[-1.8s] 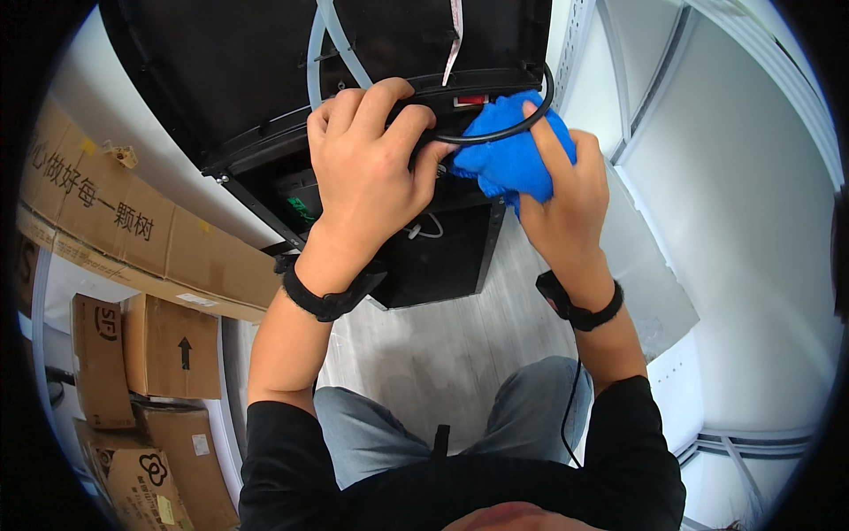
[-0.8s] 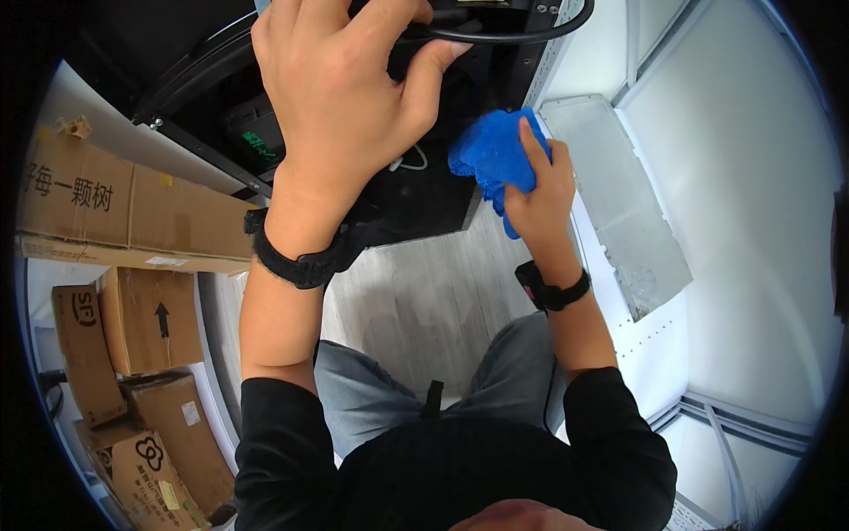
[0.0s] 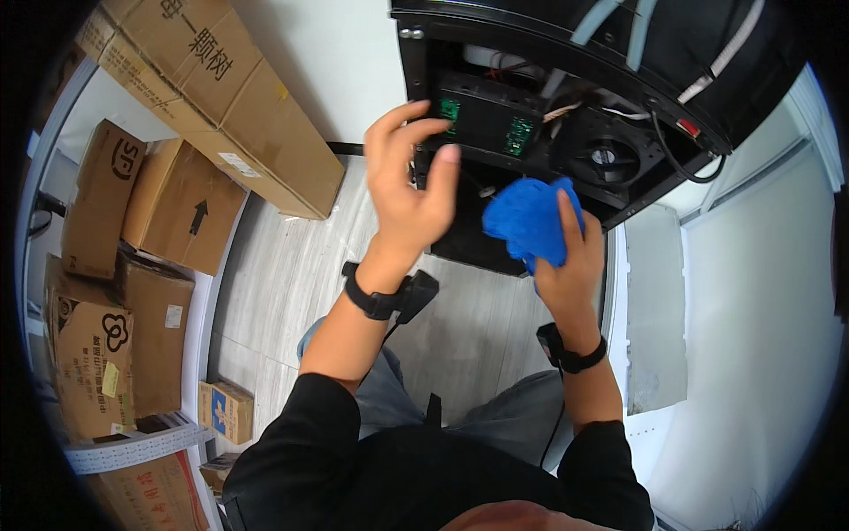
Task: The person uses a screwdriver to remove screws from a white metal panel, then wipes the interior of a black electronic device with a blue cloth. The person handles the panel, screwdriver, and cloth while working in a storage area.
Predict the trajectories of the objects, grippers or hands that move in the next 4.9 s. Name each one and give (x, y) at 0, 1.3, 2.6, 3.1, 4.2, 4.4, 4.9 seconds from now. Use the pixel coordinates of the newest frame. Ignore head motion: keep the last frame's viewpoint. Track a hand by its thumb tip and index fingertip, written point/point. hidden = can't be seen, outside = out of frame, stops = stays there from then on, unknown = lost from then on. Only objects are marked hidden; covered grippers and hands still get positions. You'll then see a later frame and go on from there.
blue cloth: (531, 220) (432, 203) (582, 220) (558, 213) (459, 138) stops
left hand: (455, 150)/(446, 122) (413, 175)/(416, 159) (501, 206)/(498, 162) (485, 214)/(501, 194) (423, 105)/(466, 55) (420, 103)/(470, 55) (426, 99)/(467, 68)
right hand: (551, 246)/(563, 192) (443, 225)/(431, 182) (592, 244)/(612, 200) (564, 230)/(589, 189) (473, 161)/(469, 102) (468, 157)/(462, 96) (481, 167)/(482, 95)

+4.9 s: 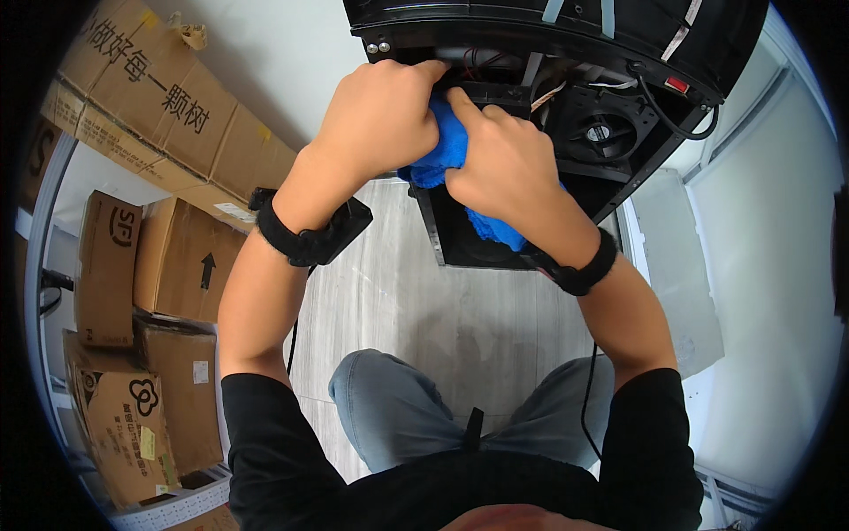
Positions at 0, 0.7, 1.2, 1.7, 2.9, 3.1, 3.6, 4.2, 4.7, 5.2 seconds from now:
blue cloth: (444, 146) (460, 140) (466, 142) (487, 145) (479, 145) (510, 152) (483, 144) (447, 152) (611, 160) (586, 151)
left hand: (403, 110)/(437, 71) (410, 108)/(441, 79) (411, 107)/(436, 79) (417, 108)/(442, 77) (405, 109)/(439, 77) (398, 111)/(436, 77) (398, 113)/(440, 75) (397, 115)/(435, 76) (488, 149)/(505, 118) (516, 192)/(540, 137)
right hand: (473, 167)/(459, 94) (494, 166)/(477, 95) (508, 168)/(483, 95) (527, 171)/(508, 95) (518, 173)/(495, 105) (537, 178)/(527, 107) (510, 165)/(506, 131) (471, 164)/(464, 142) (617, 187)/(632, 125) (607, 178)/(593, 112)

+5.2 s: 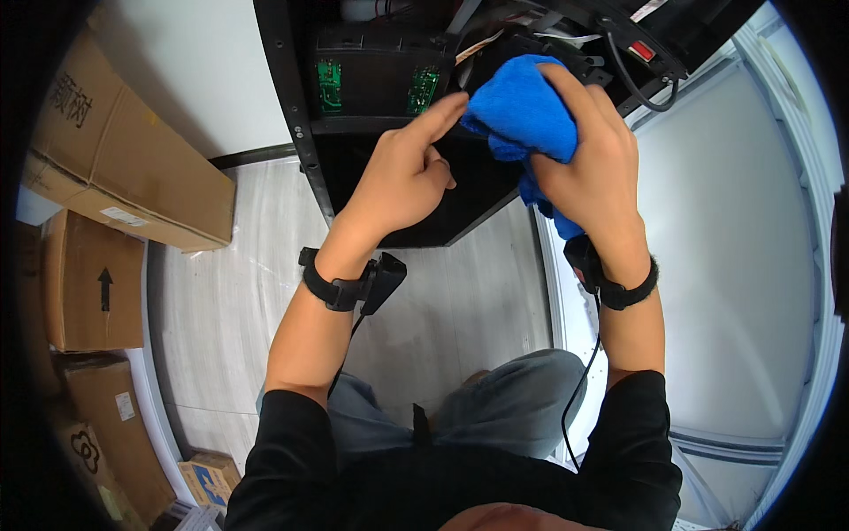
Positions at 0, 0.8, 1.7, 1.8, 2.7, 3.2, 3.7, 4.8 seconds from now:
blue cloth: (524, 117) (495, 147) (534, 179) (522, 175) (496, 156) (500, 159) (512, 158) (505, 153)
left hand: (433, 165)/(464, 100) (434, 156)/(468, 95) (443, 163)/(469, 100) (443, 165)/(470, 96) (428, 160)/(459, 91) (431, 159)/(464, 85) (424, 162)/(459, 80) (430, 158)/(460, 72)
right hand: (545, 148)/(539, 72) (537, 180)/(510, 114) (539, 202)/(549, 139) (537, 203)/(545, 139) (522, 182)/(513, 118) (514, 181)/(503, 125) (547, 185)/(529, 119) (512, 172)/(487, 114)

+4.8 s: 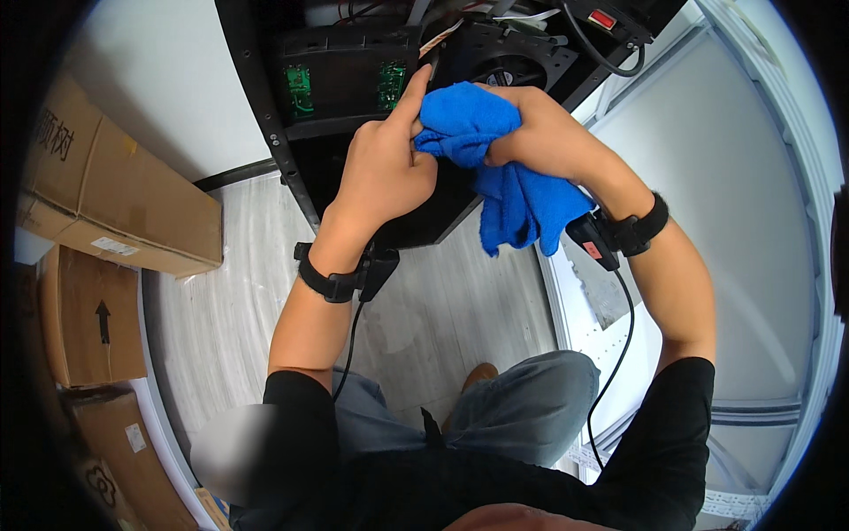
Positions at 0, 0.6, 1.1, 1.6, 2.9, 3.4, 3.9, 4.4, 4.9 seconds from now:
blue cloth: (478, 139) (515, 118) (513, 118) (514, 126) (498, 143) (504, 148) (520, 131) (490, 143) (484, 135)
left hand: (406, 153)/(426, 68) (409, 148)/(427, 72) (406, 150)/(420, 71) (406, 154)/(419, 71) (406, 149)/(422, 74) (415, 150)/(430, 77) (414, 145)/(428, 74) (416, 142)/(430, 72) (424, 139)/(423, 71)
right hand: (487, 156)/(456, 105) (528, 142)/(530, 69) (552, 143)/(528, 70) (543, 151)/(525, 81) (532, 175)/(507, 101) (521, 171)/(510, 109) (555, 148)/(534, 91) (501, 167)/(484, 93) (522, 151)/(499, 97)

